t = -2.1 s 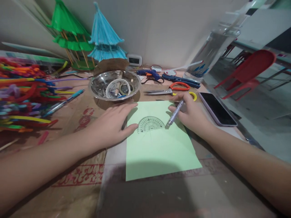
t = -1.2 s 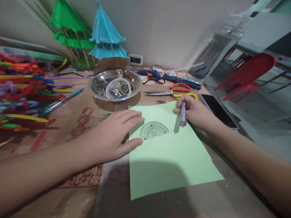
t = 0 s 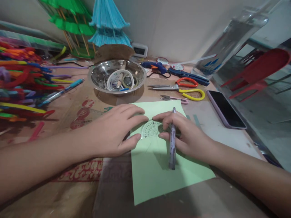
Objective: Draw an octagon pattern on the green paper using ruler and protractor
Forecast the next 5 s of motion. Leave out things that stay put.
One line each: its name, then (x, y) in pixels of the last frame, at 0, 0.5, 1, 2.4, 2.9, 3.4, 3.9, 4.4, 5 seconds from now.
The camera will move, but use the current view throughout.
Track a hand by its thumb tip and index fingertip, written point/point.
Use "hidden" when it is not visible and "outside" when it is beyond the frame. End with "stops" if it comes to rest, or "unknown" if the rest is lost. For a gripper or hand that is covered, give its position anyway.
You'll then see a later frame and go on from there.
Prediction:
left hand: (139, 131)/(147, 122) (141, 138)/(147, 123) stops
right hand: (160, 131)/(166, 131) (160, 132)/(163, 132) (162, 133)/(161, 131) stops

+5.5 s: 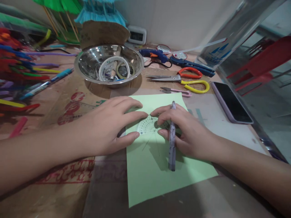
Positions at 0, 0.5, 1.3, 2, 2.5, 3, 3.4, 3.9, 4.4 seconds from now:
left hand: (138, 132)/(145, 119) (136, 130)/(142, 128) (137, 130)/(146, 124) stops

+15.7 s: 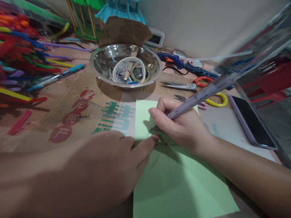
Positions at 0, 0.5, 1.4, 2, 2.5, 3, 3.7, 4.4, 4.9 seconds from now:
clear semicircular protractor: (163, 137) (163, 137) (164, 137) (164, 136) (168, 155) (156, 78) (119, 67) stops
lavender pen: (198, 99) (198, 98) (196, 97) (198, 95) (209, 91) (220, 84) (210, 85) (203, 85) (229, 89)
clear triangular ruler: hidden hidden hidden hidden hidden hidden hidden (159, 138) (162, 152)
left hand: (127, 163)/(144, 161) (126, 163)/(140, 161) (126, 161)/(141, 161) (127, 164)/(142, 155) (158, 163)/(161, 141) (152, 88)/(162, 79) (103, 102)/(100, 95) (154, 161)/(153, 146) (138, 159)/(158, 158)
right hand: (138, 110)/(164, 123) (138, 111)/(163, 123) (144, 111)/(162, 122) (139, 107)/(163, 120) (171, 76)/(171, 100) (194, 63)/(183, 87) (182, 66)/(178, 87) (174, 71)/(175, 89) (183, 69)/(172, 91)

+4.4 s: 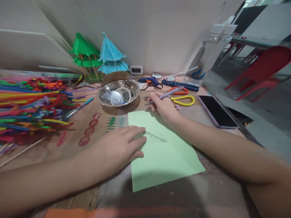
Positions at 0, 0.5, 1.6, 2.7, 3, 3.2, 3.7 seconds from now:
light green paper sheet: (160, 150) (160, 150) (159, 143) (150, 141) (149, 138) stops
lavender pen: (165, 95) (167, 97) (163, 115) (170, 146) stops
clear triangular ruler: (152, 139) (153, 147) (148, 139) (147, 141) stops
steel bowl with craft supplies: (119, 93) (119, 93) (115, 91) (110, 93) stops
left hand: (144, 150)/(144, 141) (130, 146)/(144, 146) (115, 108)/(115, 108) (135, 142)/(138, 139) stops
right hand: (146, 91)/(149, 101) (141, 93)/(145, 103) (155, 113)/(155, 107) (156, 142)/(154, 143) (157, 136)/(157, 144) stops

